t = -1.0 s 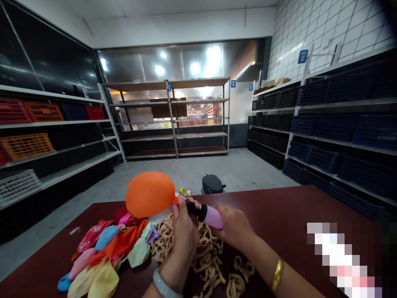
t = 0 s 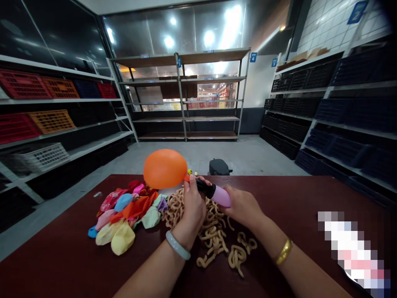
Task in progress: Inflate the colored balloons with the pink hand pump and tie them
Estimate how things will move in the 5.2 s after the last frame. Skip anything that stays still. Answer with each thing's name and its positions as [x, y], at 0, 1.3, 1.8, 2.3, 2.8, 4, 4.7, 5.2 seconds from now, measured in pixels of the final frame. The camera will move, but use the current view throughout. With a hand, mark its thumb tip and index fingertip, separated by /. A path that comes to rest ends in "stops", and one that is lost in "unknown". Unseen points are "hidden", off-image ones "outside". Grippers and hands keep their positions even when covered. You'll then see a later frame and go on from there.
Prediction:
orange balloon: [165, 169] [125, 162] [157, 164] [121, 155] [154, 163] [120, 159] [151, 161] [113, 169]
left hand: [193, 173]/[193, 176] [164, 164]/[168, 168] [191, 170]/[190, 175] [162, 163]/[164, 168] [189, 170]/[188, 175] [164, 165]/[165, 169] [194, 174]/[192, 179] [158, 163]/[160, 168]

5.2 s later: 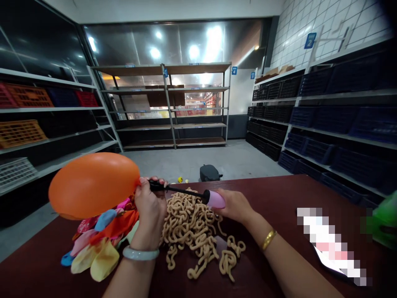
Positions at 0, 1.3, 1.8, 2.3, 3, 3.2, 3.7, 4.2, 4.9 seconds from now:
orange balloon: [94, 185] [114, 175] [122, 173] [88, 182] [101, 168] [75, 184] [133, 176] [128, 170] [100, 169]
left hand: [144, 175]/[147, 180] [163, 179]/[165, 183] [172, 179]/[172, 184] [152, 177]/[155, 181] [158, 177]/[159, 182] [142, 175]/[146, 179] [179, 183]/[180, 186] [174, 183]/[180, 187] [158, 176]/[161, 181]
right hand: [213, 209]/[216, 197] [211, 211]/[214, 197] [207, 213]/[210, 198] [213, 210]/[214, 195] [209, 213]/[211, 198] [213, 210]/[214, 198] [206, 210]/[210, 196] [203, 215]/[207, 200] [213, 214]/[213, 199]

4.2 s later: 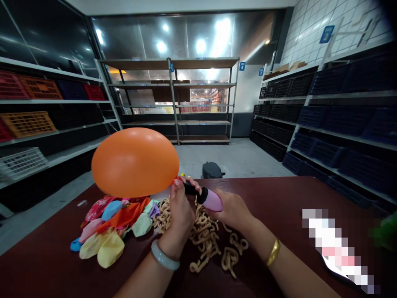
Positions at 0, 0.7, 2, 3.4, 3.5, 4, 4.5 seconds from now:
orange balloon: [135, 162] [109, 160] [140, 162] [98, 174] [95, 174] [144, 162] [93, 176]
left hand: [180, 178]/[185, 182] [164, 170]/[166, 174] [189, 179]/[188, 182] [156, 168]/[158, 173] [149, 167]/[153, 173] [188, 178]/[189, 182] [151, 170]/[153, 174]
right hand: [207, 210]/[211, 196] [216, 210]/[217, 196] [212, 209]/[215, 196] [217, 210]/[217, 196] [218, 209]/[218, 196] [212, 209]/[216, 197] [216, 210]/[217, 199]

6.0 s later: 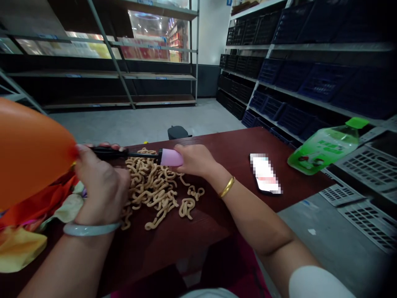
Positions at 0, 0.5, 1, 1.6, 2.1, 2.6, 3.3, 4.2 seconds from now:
orange balloon: [30, 153] outside outside outside outside [12, 143] [19, 100] [90, 107]
pink hand pump: [166, 157] [156, 159] [148, 159] [135, 163] [143, 159] [142, 167] [200, 153] [206, 167]
short tan tie cord: [183, 180] [183, 180] [183, 180] [183, 180] [183, 180] [183, 180] [183, 180] [176, 157]
left hand: [77, 146]/[92, 148] [92, 143]/[100, 146] [67, 139]/[81, 147] [78, 140]/[89, 148] [88, 143]/[98, 149] [119, 147]/[125, 151] [105, 144]/[106, 153] [134, 145]/[131, 155]
right hand: [171, 169]/[177, 154] [169, 171]/[174, 158] [174, 167]/[180, 155] [168, 172]/[172, 159] [173, 170]/[178, 158] [167, 174]/[153, 154] [200, 159]/[199, 147] [174, 144]/[178, 146]

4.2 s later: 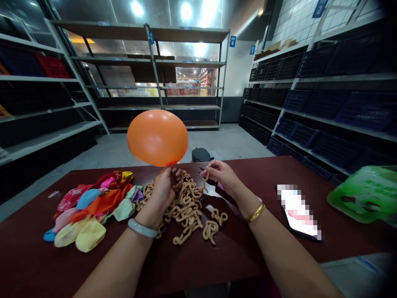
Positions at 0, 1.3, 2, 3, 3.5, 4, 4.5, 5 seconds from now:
orange balloon: [158, 138] [194, 145] [182, 137] [202, 135] [199, 144] [192, 142] [183, 144] [180, 137]
short tan tie cord: [206, 178] [194, 174] [193, 175] [190, 176] [188, 176] [193, 181] stops
left hand: [177, 165]/[174, 172] [196, 175]/[193, 177] [197, 177]/[193, 182] [190, 175]/[184, 180] [192, 169]/[196, 172] [195, 173]/[199, 174] [196, 177]/[200, 180] [196, 176]/[199, 179]
right hand: [206, 167]/[208, 169] [199, 171]/[193, 169] [193, 178]/[189, 180] [196, 176]/[199, 177] [193, 180]/[189, 180] [198, 175]/[195, 176] [198, 176]/[198, 177] [201, 173]/[196, 175]

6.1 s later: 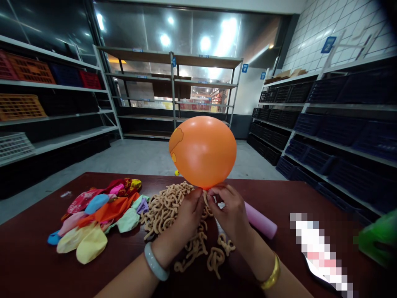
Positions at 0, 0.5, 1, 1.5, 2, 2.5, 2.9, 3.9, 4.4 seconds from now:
orange balloon: [203, 151] [196, 150] [202, 150] [197, 153] [200, 152] [187, 155] [195, 161] [187, 162] [196, 158]
short tan tie cord: [206, 199] [206, 200] [204, 199] [205, 201] [209, 195] [210, 193] [210, 192] hidden hidden
left hand: [207, 196]/[210, 201] [207, 195]/[211, 198] [205, 196]/[210, 200] [206, 197]/[210, 201] [206, 193]/[210, 194] [206, 195]/[212, 197] [209, 190]/[207, 200] [216, 198]/[213, 208] [211, 197]/[210, 207]
right hand: [212, 195]/[210, 198] [211, 194]/[208, 195] [209, 196]/[206, 195] [209, 196]/[209, 197] [210, 191]/[210, 189] [210, 187]/[208, 186] [213, 187]/[210, 188] [213, 187]/[213, 189] [206, 195]/[205, 193]

